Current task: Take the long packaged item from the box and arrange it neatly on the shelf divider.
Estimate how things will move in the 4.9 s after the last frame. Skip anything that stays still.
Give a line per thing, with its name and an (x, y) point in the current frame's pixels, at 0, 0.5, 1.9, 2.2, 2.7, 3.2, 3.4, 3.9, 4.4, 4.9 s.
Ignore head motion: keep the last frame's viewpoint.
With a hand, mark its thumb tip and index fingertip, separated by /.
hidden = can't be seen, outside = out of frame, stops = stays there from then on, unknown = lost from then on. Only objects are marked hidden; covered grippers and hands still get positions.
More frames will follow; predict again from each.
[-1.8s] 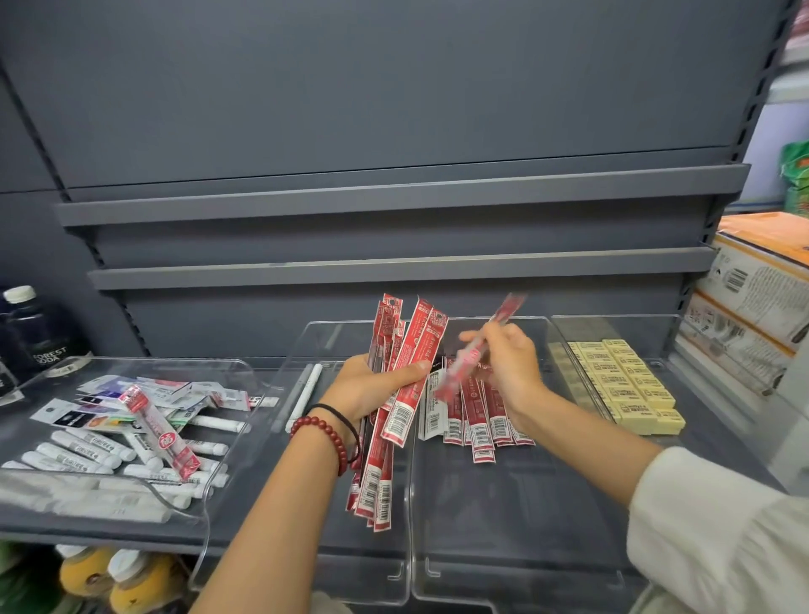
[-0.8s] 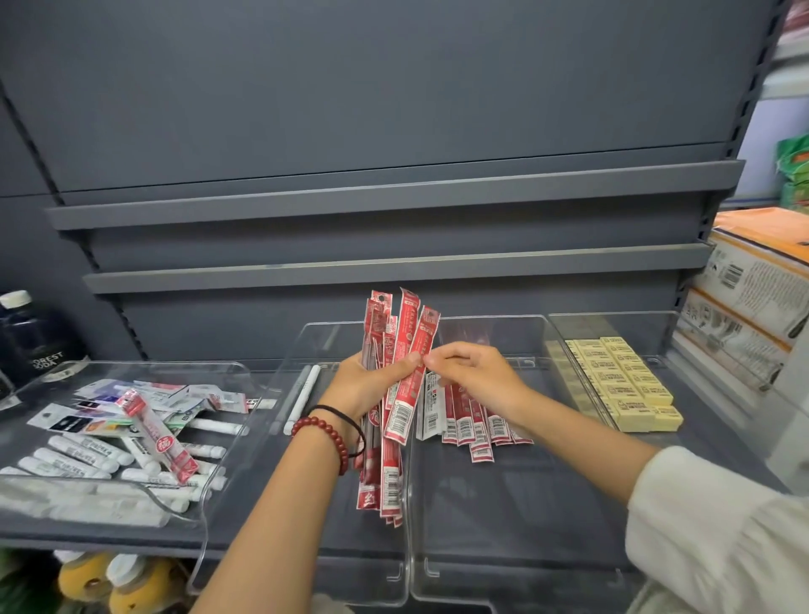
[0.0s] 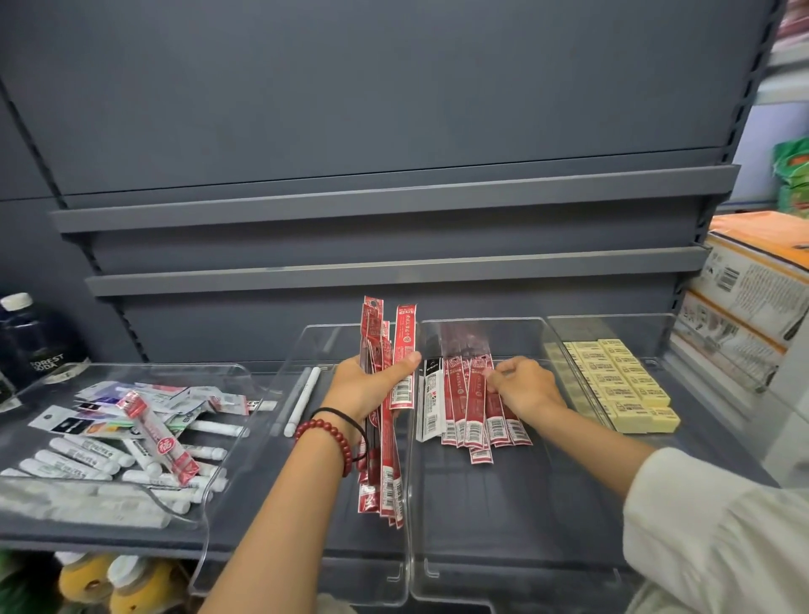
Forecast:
bunch of red refill packets: (380, 409) (393, 412) (374, 404) (374, 407) (375, 407) (375, 399) (376, 400) (382, 403) (377, 403) (363, 399)
red refill packet: (404, 357) (434, 361) hidden hidden hidden hidden hidden hidden hidden hidden
red refill packet: hidden hidden (379, 397) (377, 398) (379, 399) (383, 389) (384, 389) (402, 386) (480, 372) (474, 399)
left hand: (422, 354)/(409, 361) (437, 354)/(429, 361) (384, 343)/(395, 350) (385, 344)/(393, 350) (389, 344)/(395, 349) (399, 336)/(394, 336) (403, 333)/(396, 339) (407, 338)/(406, 351) (398, 344)/(399, 351) (374, 331)/(376, 337)
right hand: (483, 367)/(484, 386) (438, 349)/(436, 350) (461, 450)/(449, 390) (465, 445)/(468, 373) (489, 449)/(474, 367) (438, 350)/(447, 358) (393, 388)/(407, 405) (392, 393)/(406, 388) (479, 367)/(478, 365) (459, 400)/(453, 379)

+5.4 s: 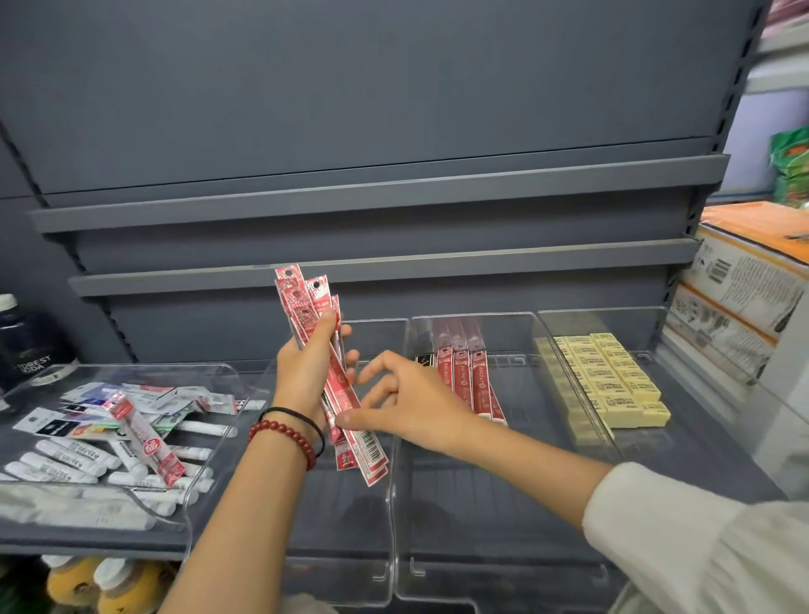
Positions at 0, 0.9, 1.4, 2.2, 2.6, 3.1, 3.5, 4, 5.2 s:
bunch of red refill packets: (329, 376) (372, 375) (370, 374) (367, 375) (376, 377) (370, 377) (370, 380) (370, 382) (383, 379)
red refill packet: hidden (455, 345) (461, 384) hidden hidden hidden hidden hidden hidden
red refill packet: hidden (388, 364) (392, 364) (462, 330) (483, 383) hidden hidden hidden hidden
red refill packet: hidden hidden hidden (386, 341) (393, 343) (386, 346) (406, 347) (452, 374) hidden
left hand: (332, 308)/(343, 316) (388, 349)/(391, 349) (391, 347)/(389, 351) (392, 345)/(385, 347) (399, 347)/(401, 350) (391, 341)/(392, 354) (400, 346)/(406, 346) (375, 345)/(388, 355) (410, 359)/(413, 361)
right hand: (334, 421)/(355, 385) (446, 353)/(457, 354) (451, 388)/(468, 376) (460, 341)/(468, 337) (483, 379)/(491, 375) (458, 368)/(462, 370) (406, 365)/(414, 348) (451, 380)/(452, 374) (425, 342)/(431, 352)

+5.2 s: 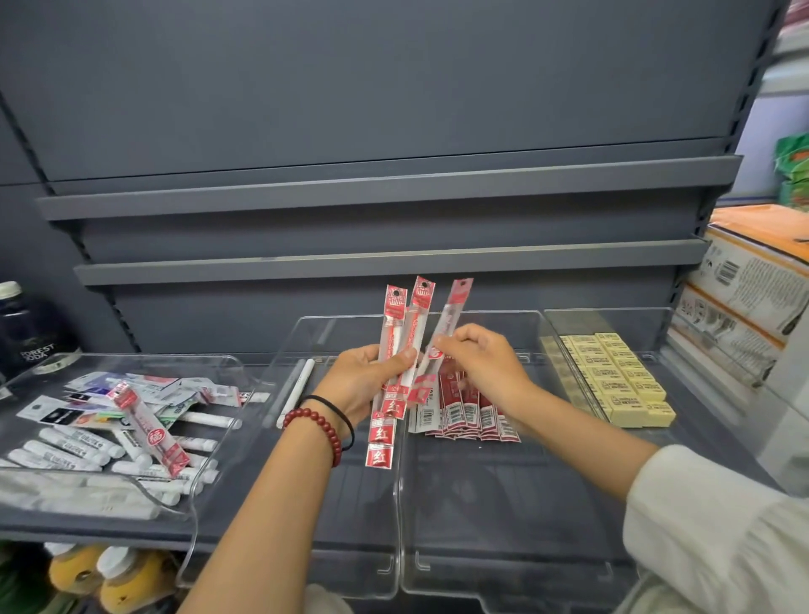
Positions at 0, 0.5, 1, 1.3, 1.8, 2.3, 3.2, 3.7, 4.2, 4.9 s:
bunch of red refill packets: (391, 373) (377, 373) (366, 373) (367, 372) (367, 386) hidden hidden hidden hidden hidden
red refill packet: (441, 341) (476, 355) (467, 391) hidden hidden hidden hidden hidden hidden hidden
red refill packet: (408, 347) (398, 339) (404, 349) (405, 351) (462, 344) (482, 391) hidden hidden hidden hidden
red refill packet: hidden hidden hidden hidden hidden (380, 361) (394, 362) (453, 351) (486, 385) hidden
red refill packet: hidden hidden hidden hidden hidden (353, 377) (368, 376) (364, 360) (371, 377) (391, 353)
left hand: (418, 354)/(420, 356) (393, 329)/(398, 337) (401, 353)/(402, 349) (403, 353)/(400, 349) (378, 345)/(395, 355) (392, 341)/(390, 350) (410, 346)/(408, 353) (384, 323)/(390, 358) (378, 337)/(380, 341) (388, 310)/(388, 313)
right hand: (433, 337)/(438, 348) (468, 351)/(468, 351) (456, 393)/(462, 381) (432, 339)/(430, 345) (465, 346)/(461, 334) (480, 387)/(474, 369) (401, 367)/(414, 344) (460, 351)/(454, 335) (489, 379)/(479, 368) (403, 347)/(415, 332)

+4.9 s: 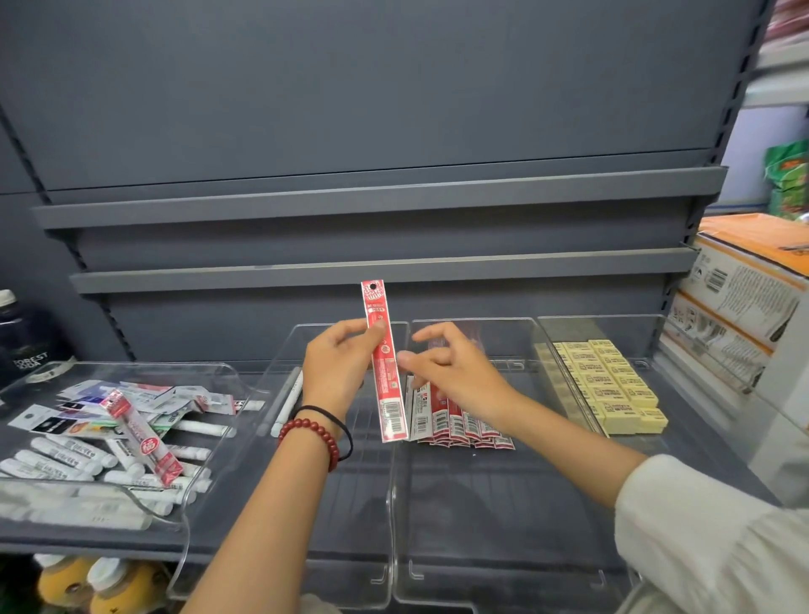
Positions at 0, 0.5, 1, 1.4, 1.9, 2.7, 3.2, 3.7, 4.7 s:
red refill packet: (384, 361) (463, 364) (451, 398) hidden hidden hidden hidden hidden hidden
stack of red refill packets: (466, 406) (466, 406) (458, 402) (456, 400) (449, 398) (464, 417) stops
wide red and clear packet: (144, 438) (144, 438) (144, 438) (144, 438) (144, 438) (144, 438) (144, 438) (153, 450) (157, 476)
left hand: (381, 318)/(381, 321) (377, 346)/(382, 348) (366, 357)/(371, 360) (352, 362)/(359, 363) (338, 360)/(341, 362) (169, 395)/(116, 390) (131, 368)/(34, 413) (159, 376)/(80, 415) (121, 394)/(90, 412)
right hand: (396, 355)/(409, 340) (455, 359)/(461, 346) (449, 393)/(457, 366) (427, 412)/(428, 381) (417, 395)/(420, 369) (201, 368)/(203, 349) (174, 380)/(178, 349) (174, 368)/(181, 349) (179, 373)/(186, 362)

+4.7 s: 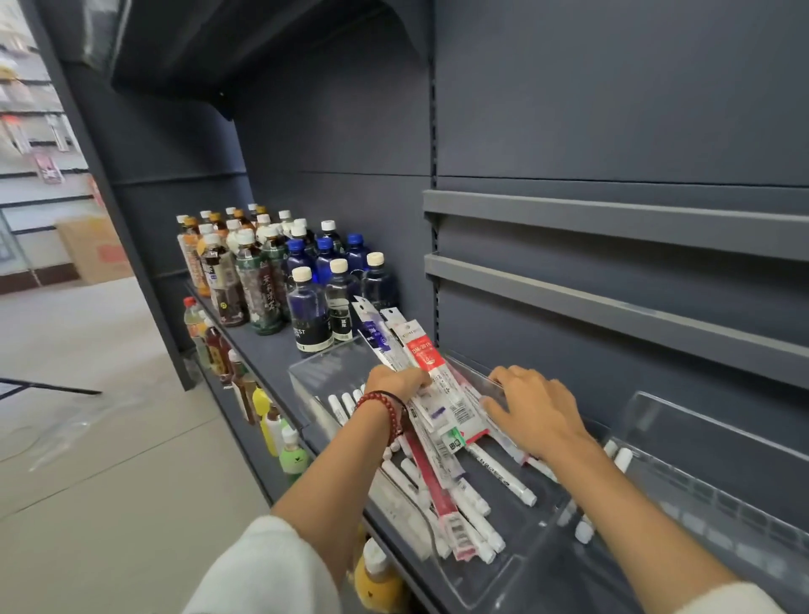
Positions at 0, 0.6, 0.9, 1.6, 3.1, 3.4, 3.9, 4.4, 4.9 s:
bunch of assorted refill packets: (415, 384) (444, 272) (596, 295) outside outside outside outside outside outside
red and white refill packet: (436, 377) (485, 255) (750, 298) hidden hidden outside hidden hidden hidden
wide red and clear packet: (436, 487) (440, 469) stops
left hand: (428, 379)/(400, 380) (472, 271)/(464, 259) (635, 296)/(625, 275) outside outside outside outside outside outside
right hand: (484, 386)/(491, 374) (491, 276)/(489, 266) (648, 305)/(644, 307) outside outside outside outside outside outside

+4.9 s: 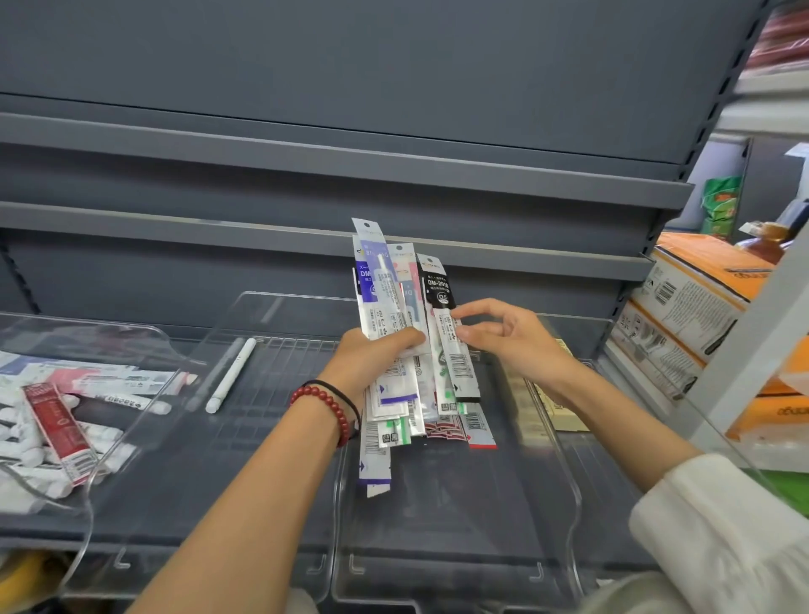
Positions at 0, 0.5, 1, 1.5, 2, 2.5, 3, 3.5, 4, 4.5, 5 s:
bunch of assorted refill packets: (389, 349) (386, 349) (382, 350) (367, 348) (336, 352) (273, 366) (266, 370) (270, 366) (288, 346) (337, 325) (326, 332)
black and white refill packet: (449, 329) (445, 326) (474, 374) (471, 404) stops
green and white refill packet: hidden hidden (427, 344) (410, 338) (383, 329) (342, 329) (400, 354) (372, 387) (369, 391) hidden hidden
pink and white refill packet: (413, 323) (404, 325) (400, 322) (381, 315) (356, 322) (308, 335) (297, 344) (301, 343) (324, 326) (392, 285) (421, 288)
left hand: (425, 336)/(418, 326) (436, 338)/(421, 330) (432, 337)/(418, 331) (414, 327)/(400, 323) (389, 318)/(382, 317) (328, 337)/(321, 338) (318, 342)/(301, 344) (322, 344)/(310, 345) (343, 336)/(334, 319) (387, 314)/(374, 302) (373, 318)/(358, 312)
right hand: (456, 330)/(450, 315) (440, 326)/(440, 312) (465, 365)/(463, 367) (474, 374)/(479, 370) (387, 308)/(396, 291) (348, 313)/(348, 311) (397, 347)/(392, 338) (371, 352)/(371, 345) (330, 309)/(327, 312) (396, 294)/(386, 298) (428, 291)/(429, 291)

